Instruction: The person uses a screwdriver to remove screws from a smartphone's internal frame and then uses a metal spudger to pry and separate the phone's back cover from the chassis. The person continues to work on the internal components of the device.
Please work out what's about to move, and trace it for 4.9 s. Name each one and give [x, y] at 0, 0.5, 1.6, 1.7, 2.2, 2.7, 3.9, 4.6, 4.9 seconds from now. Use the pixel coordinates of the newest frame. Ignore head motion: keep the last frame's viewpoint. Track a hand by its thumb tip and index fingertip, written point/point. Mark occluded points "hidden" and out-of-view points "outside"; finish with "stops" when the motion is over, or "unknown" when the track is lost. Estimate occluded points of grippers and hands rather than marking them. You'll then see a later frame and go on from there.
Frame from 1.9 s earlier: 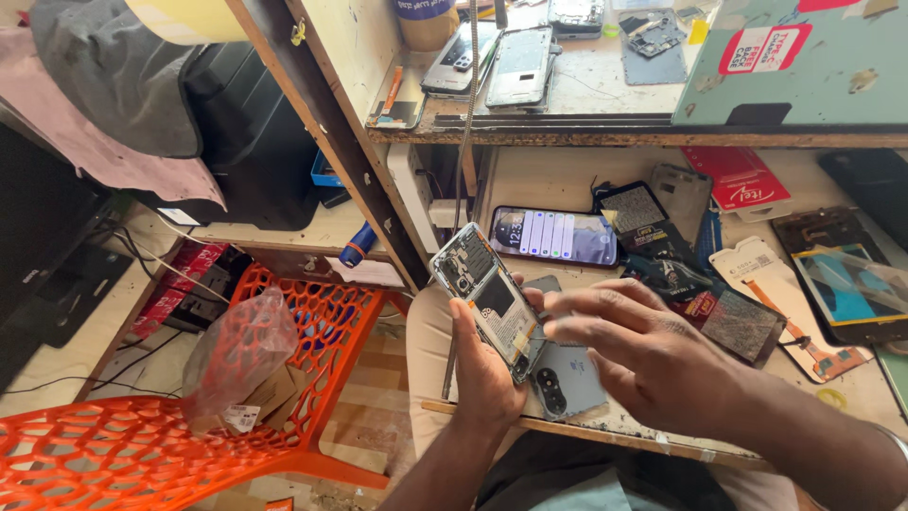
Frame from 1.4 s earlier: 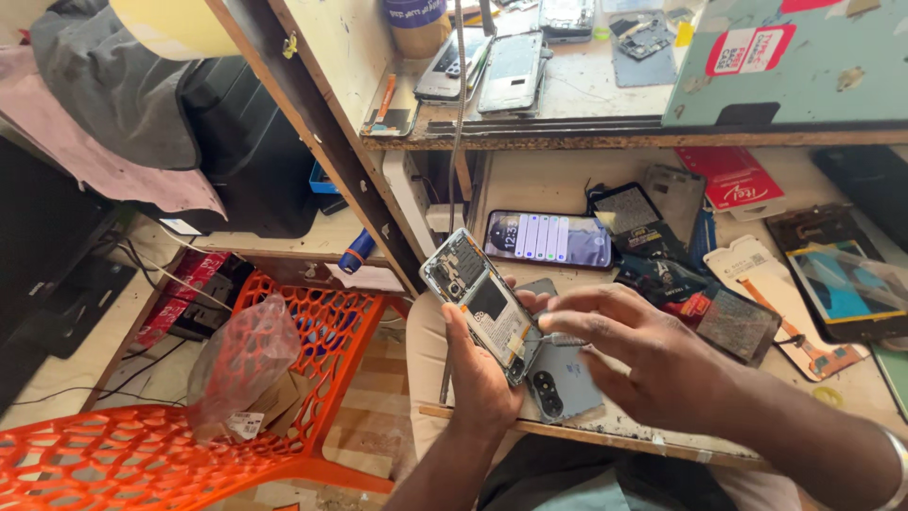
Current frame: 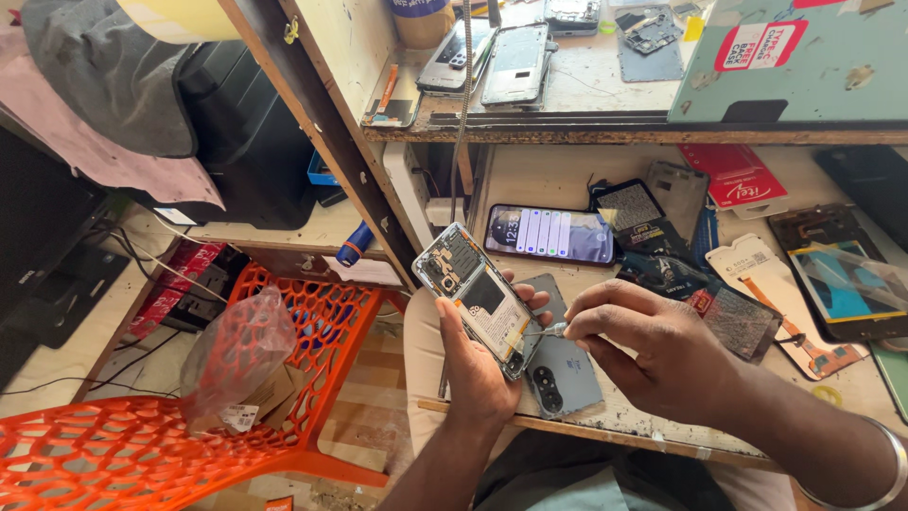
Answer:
silver precision screwdriver: [576, 331] [575, 334] [568, 348] [568, 348] [568, 352] [566, 352] [598, 306] [565, 366] [565, 365]
right hand: [583, 344]/[572, 336] [574, 360]/[554, 325] [576, 366]/[569, 355] [577, 367]/[568, 358] [580, 371]/[567, 357] [576, 377]/[552, 351] [601, 325]/[593, 321] [573, 385]/[567, 373] [577, 383]/[569, 373]

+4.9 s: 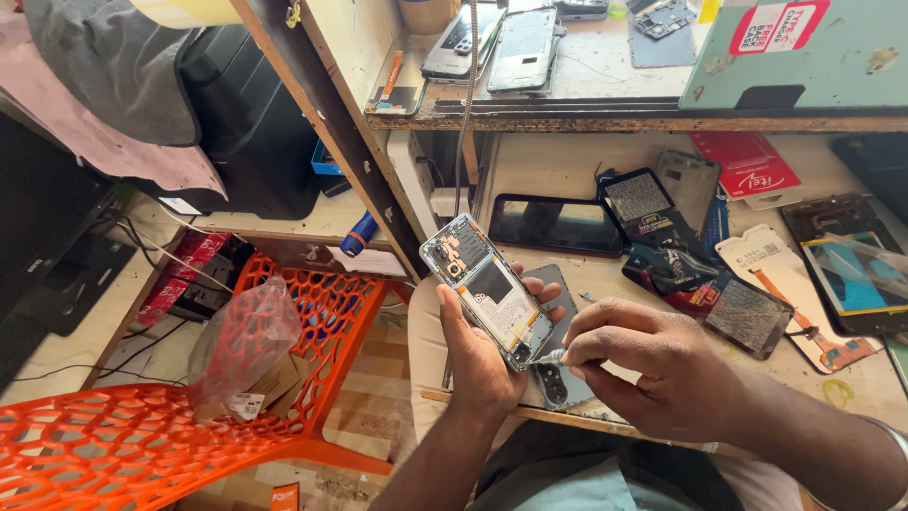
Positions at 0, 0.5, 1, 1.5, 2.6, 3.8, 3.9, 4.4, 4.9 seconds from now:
silver precision screwdriver: [569, 356] [567, 361] [570, 354] [573, 353] [571, 353] [584, 333] [575, 342] stops
left hand: [433, 291]/[511, 268] [435, 294]/[501, 265] [433, 296]/[495, 260] [430, 283]/[501, 256] [435, 295]/[492, 259] [439, 290]/[517, 269] [441, 292]/[517, 269] [444, 295]/[515, 265] [443, 299]/[507, 262]
right hand: [581, 375]/[573, 364] [582, 378]/[570, 382] [573, 369]/[571, 354] [576, 373]/[571, 351] [583, 375]/[561, 335] [594, 346]/[590, 329] [586, 359]/[580, 341] [584, 369]/[572, 357] [578, 379]/[550, 329]

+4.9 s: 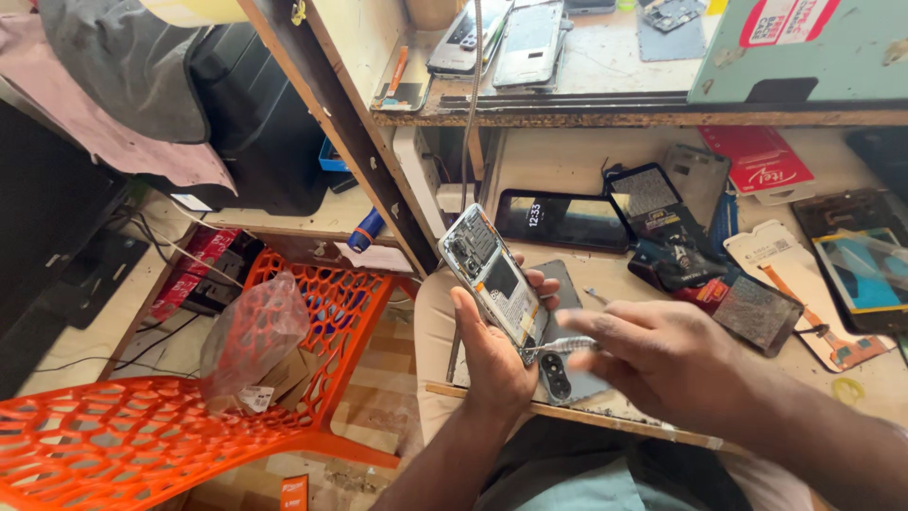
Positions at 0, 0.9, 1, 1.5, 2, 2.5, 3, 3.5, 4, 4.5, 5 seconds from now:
opened smartphone with exposed battery: [494, 284] [490, 285] [489, 286] [497, 291] [501, 294] [501, 297] [500, 324] [508, 327] [572, 344] [589, 329] [576, 340]
silver precision screwdriver: [577, 343] [580, 333] [600, 300] [626, 284] [625, 275] hidden hidden hidden [649, 316] hidden hidden
left hand: [448, 295]/[512, 258] [452, 290]/[511, 260] [447, 288]/[512, 260] [436, 283]/[522, 268] [443, 291]/[517, 258] [539, 311]/[525, 269] [548, 329]/[545, 290] [557, 333]/[560, 296] [606, 336]/[604, 304] [578, 331]/[587, 276] [539, 354]/[562, 288]
right hand: [583, 375]/[555, 325] [600, 344]/[588, 337] [617, 323]/[607, 315] [632, 300]/[628, 286] [627, 289]/[632, 276] [587, 328]/[598, 314] [586, 323]/[601, 306] [600, 324]/[614, 308] [626, 334]/[625, 295] [628, 337]/[653, 312] [629, 332]/[639, 323]

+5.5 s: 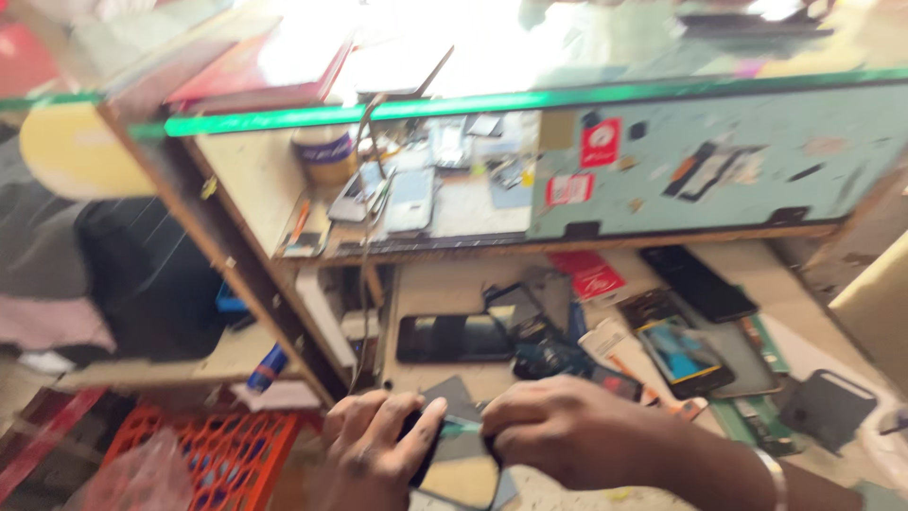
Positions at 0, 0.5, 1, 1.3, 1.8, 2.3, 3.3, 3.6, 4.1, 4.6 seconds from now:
opened smartphone with exposed battery: [457, 461] [416, 436] [385, 423] [417, 416] [409, 419] [427, 427] [454, 405] [456, 404] [457, 405] [463, 406]
left hand: [413, 457]/[434, 406] [375, 439]/[394, 397] [403, 445]/[396, 396] [455, 426]/[439, 386] [450, 423]/[437, 382] [478, 427]/[473, 412] [487, 420]/[485, 402] [487, 421]/[483, 411] [489, 418]/[482, 412] [483, 417]/[478, 398]
right hand: [507, 463]/[507, 451] [503, 439]/[492, 437] [498, 442]/[492, 420] [484, 428]/[496, 415] [482, 417]/[499, 407] [484, 428]/[497, 412] [475, 395]/[490, 386] [464, 383]/[482, 373] [463, 384]/[482, 366] [478, 400]/[500, 368]

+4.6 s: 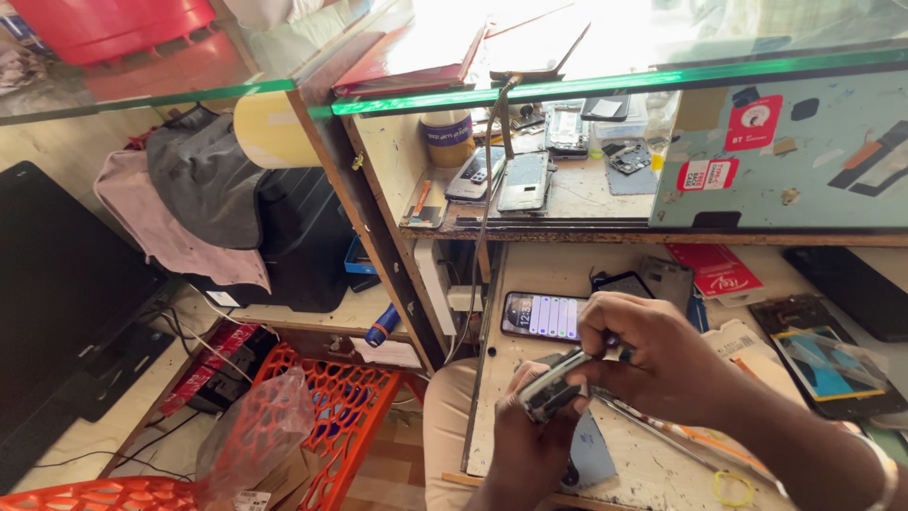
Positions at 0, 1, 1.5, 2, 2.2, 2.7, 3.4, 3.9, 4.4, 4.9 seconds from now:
opened smartphone with exposed battery: [560, 383] [536, 378] [536, 374] [548, 380] [549, 384] [550, 383] [504, 397] [511, 419] [536, 435] [568, 476]
silver precision screwdriver: hidden hidden [628, 397] [628, 397] [628, 397] [628, 397] [620, 399] [623, 355] [614, 360] [612, 358]
left hand: [579, 398]/[575, 379] [526, 395]/[519, 380] [517, 397]/[509, 382] [525, 403]/[515, 386] [526, 405]/[517, 387] [527, 406]/[519, 387] [475, 403]/[472, 391] [478, 422]/[476, 409] [500, 452]/[498, 415] [516, 413]/[599, 418]
right hand: [576, 380]/[602, 352] [568, 382]/[589, 362] [592, 350]/[608, 338] [603, 363]/[627, 341] [600, 365]/[627, 340] [597, 366]/[627, 338] [619, 401]/[622, 380] [608, 364]/[613, 341] [609, 374]/[590, 342] [608, 366]/[595, 338]

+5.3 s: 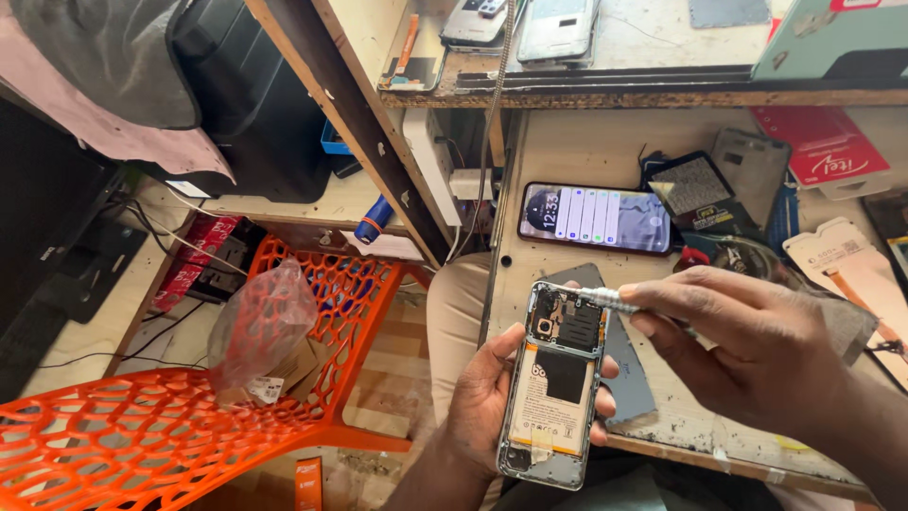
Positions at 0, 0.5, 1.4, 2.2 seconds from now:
silver precision screwdriver: [624, 302] [609, 309] [576, 324] [574, 323]
left hand: [514, 327]/[591, 326] [516, 329]/[590, 329] [506, 326]/[580, 345] [507, 320]/[586, 344]
right hand: [645, 322]/[635, 292] [630, 337]/[616, 304] [600, 374]/[583, 322] [587, 357]/[586, 322]

